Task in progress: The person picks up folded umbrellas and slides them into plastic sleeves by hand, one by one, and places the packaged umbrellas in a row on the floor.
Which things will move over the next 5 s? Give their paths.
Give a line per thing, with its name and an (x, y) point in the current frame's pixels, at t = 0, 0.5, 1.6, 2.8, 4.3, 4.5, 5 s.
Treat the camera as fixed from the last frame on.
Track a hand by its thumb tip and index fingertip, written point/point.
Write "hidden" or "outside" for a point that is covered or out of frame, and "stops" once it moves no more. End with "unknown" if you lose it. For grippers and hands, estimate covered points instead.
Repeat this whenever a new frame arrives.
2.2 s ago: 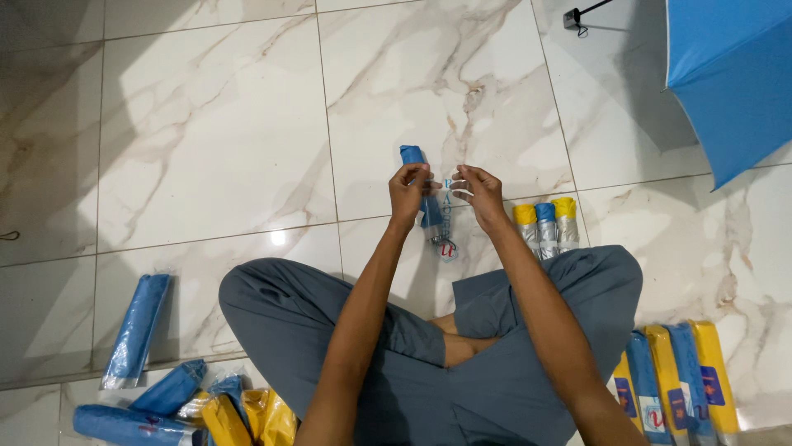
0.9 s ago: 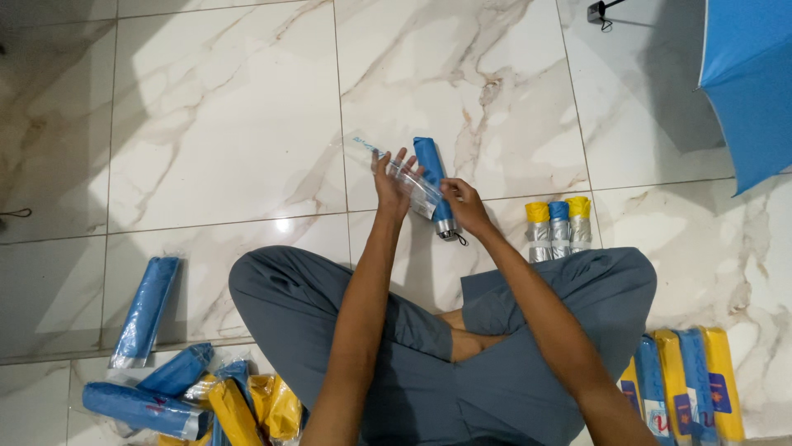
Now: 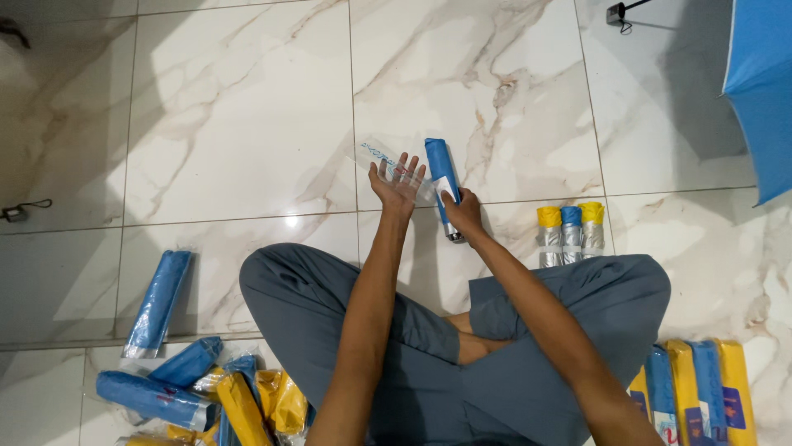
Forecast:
folded umbrella in blue cover: (444, 188) (429, 190) (464, 192) (468, 215) (437, 203) (437, 194) (427, 185)
clear plastic sleeve with printed logo: (392, 170) (390, 168) (388, 170) (389, 163) (398, 159) (410, 163) (419, 175)
left hand: (372, 161)/(384, 163) (371, 162)/(382, 163) (365, 162)/(372, 163) (367, 159)/(378, 151) (398, 155)/(407, 150) (412, 158)/(425, 155) (411, 158)/(431, 161)
right hand: (436, 192)/(450, 191) (424, 201)/(441, 196) (466, 192)/(462, 202) (477, 224)/(469, 221) (457, 234)/(458, 217) (456, 225)/(461, 210) (462, 249)/(463, 188)

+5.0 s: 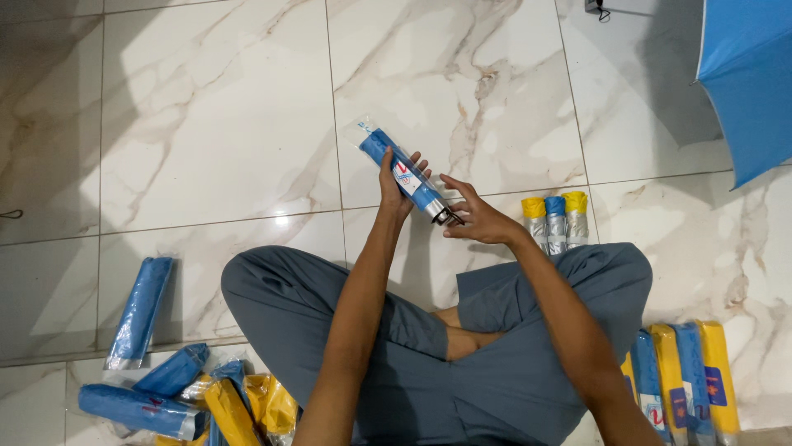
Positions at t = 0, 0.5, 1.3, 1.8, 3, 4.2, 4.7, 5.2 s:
folded umbrella in blue cover: (407, 176) (409, 165) (414, 169) (417, 169) (506, 189) outside outside outside
clear plastic sleeve with printed logo: (400, 166) (409, 165) (414, 169) (417, 169) (506, 189) outside outside outside
left hand: (390, 150)/(411, 152) (410, 156)/(430, 159) (420, 156)/(429, 173) (415, 152)/(427, 173) (495, 200)/(481, 194) outside/(781, 360) outside (736, 341)/(715, 317)
right hand: (443, 237)/(442, 177) (431, 211)/(428, 191) (430, 216)/(435, 192) (426, 202)/(427, 205) (503, 163)/(498, 167) outside outside (771, 387)/(791, 376)

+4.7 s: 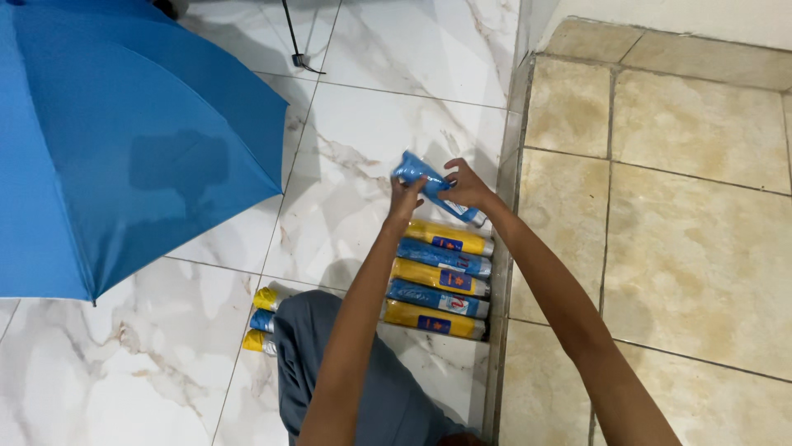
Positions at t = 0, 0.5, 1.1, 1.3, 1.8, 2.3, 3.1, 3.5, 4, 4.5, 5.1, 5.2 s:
folded umbrella in blue cover: (441, 191) (445, 208) (446, 212) (444, 214) (445, 216) (437, 230) stops
clear plastic sleeve with printed logo: (441, 191) (445, 208) (446, 212) (444, 214) (445, 216) (437, 230) stops
left hand: (428, 175)/(405, 170) (422, 203)/(408, 201) (409, 213)/(406, 207) (406, 215)/(404, 210) (406, 218)/(401, 212) (348, 228)/(344, 223) (157, 423)/(155, 413) outside outside outside outside outside
right hand: (431, 197)/(445, 169) (441, 217)/(440, 196) (457, 214)/(461, 207) (456, 218)/(457, 209) (452, 217)/(463, 209) (400, 205)/(409, 189) (189, 351)/(185, 326) outside outside outside outside outside

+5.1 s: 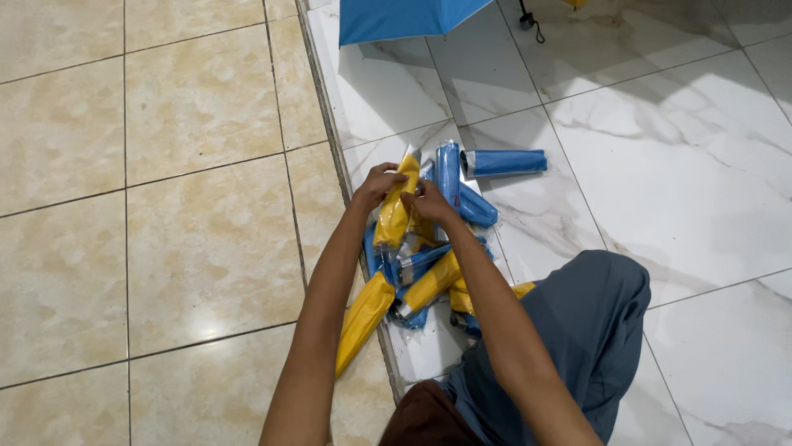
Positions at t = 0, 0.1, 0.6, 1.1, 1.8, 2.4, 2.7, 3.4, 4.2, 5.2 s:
yellow umbrella cover with purple tag: (397, 201) (404, 191) (486, 152) (672, 189) outside (746, 445) outside (737, 398) (726, 390) outside
plain clear plastic sleeve: (397, 201) (404, 191) (485, 152) (669, 189) outside (746, 445) outside (734, 397) (712, 374) (719, 378)
left hand: (408, 178)/(402, 168) (411, 165)/(407, 158) (470, 178)/(469, 169) (631, 204)/(627, 193) outside/(770, 394) (718, 434)/(715, 405) (713, 398)/(718, 360) (715, 389)/(706, 370) (720, 336)/(701, 327) (739, 370)/(736, 354)
right hand: (399, 192)/(418, 180) (402, 187)/(412, 182) (484, 141)/(494, 144) (672, 180)/(665, 181) outside outside outside (719, 445)/(731, 438) outside outside

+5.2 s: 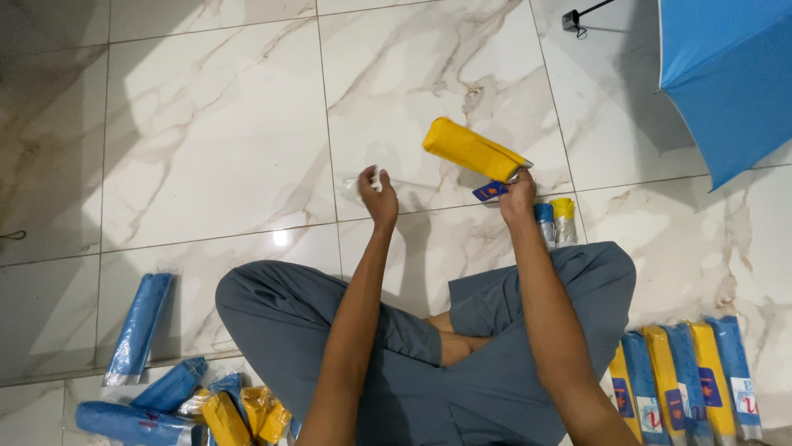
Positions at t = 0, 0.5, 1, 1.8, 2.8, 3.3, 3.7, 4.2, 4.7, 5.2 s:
yellow umbrella cover with purple tag: (476, 151) (450, 178) (474, 191) (474, 192) (472, 191) (464, 196) (469, 194) (467, 193) (438, 200) (414, 191)
left hand: (384, 172)/(373, 166) (401, 172)/(397, 168) (437, 186)/(436, 176) (432, 186)/(435, 188) (438, 185)/(438, 185) (428, 187)/(435, 191) (436, 186)/(440, 191) (442, 192)/(437, 191) (389, 165)/(387, 163) (350, 170)/(340, 170)
right hand: (520, 168)/(513, 161) (504, 174)/(512, 167) (437, 183)/(440, 178) (443, 189)/(441, 188) (443, 192)/(443, 187) (436, 195)/(436, 193) (442, 191)/(441, 193) (444, 183)/(447, 181) (449, 185)/(449, 184) (449, 183)/(450, 195)

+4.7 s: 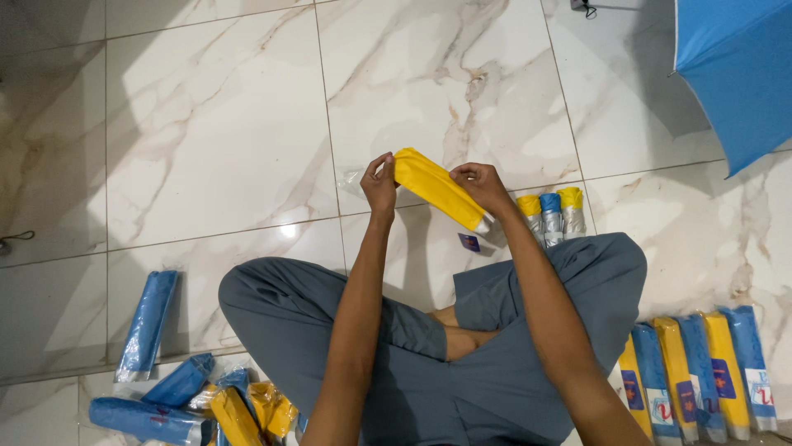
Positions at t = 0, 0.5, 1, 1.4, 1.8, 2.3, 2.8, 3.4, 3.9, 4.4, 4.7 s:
yellow umbrella cover with purple tag: (441, 190) (417, 181) (393, 165) (392, 164) (391, 155) (407, 157) (419, 162) (424, 169) (495, 176) (508, 193) (499, 190)
left hand: (390, 155)/(388, 153) (351, 161)/(341, 162) (404, 161)/(407, 161) (396, 162)/(402, 158) (401, 158)/(408, 154) (421, 167)/(427, 173) (435, 163)/(439, 173) (428, 161)/(436, 170) (502, 174)/(506, 183) (517, 190)/(518, 200) (510, 187)/(509, 195)
right hand: (452, 174)/(452, 173) (452, 172)/(452, 185) (446, 170)/(457, 161) (428, 197)/(441, 185) (433, 181)/(446, 175) (425, 181)/(441, 178) (438, 172)/(444, 163) (441, 177)/(446, 174) (528, 204)/(544, 195) (529, 211)/(537, 209) (525, 211)/(549, 193)

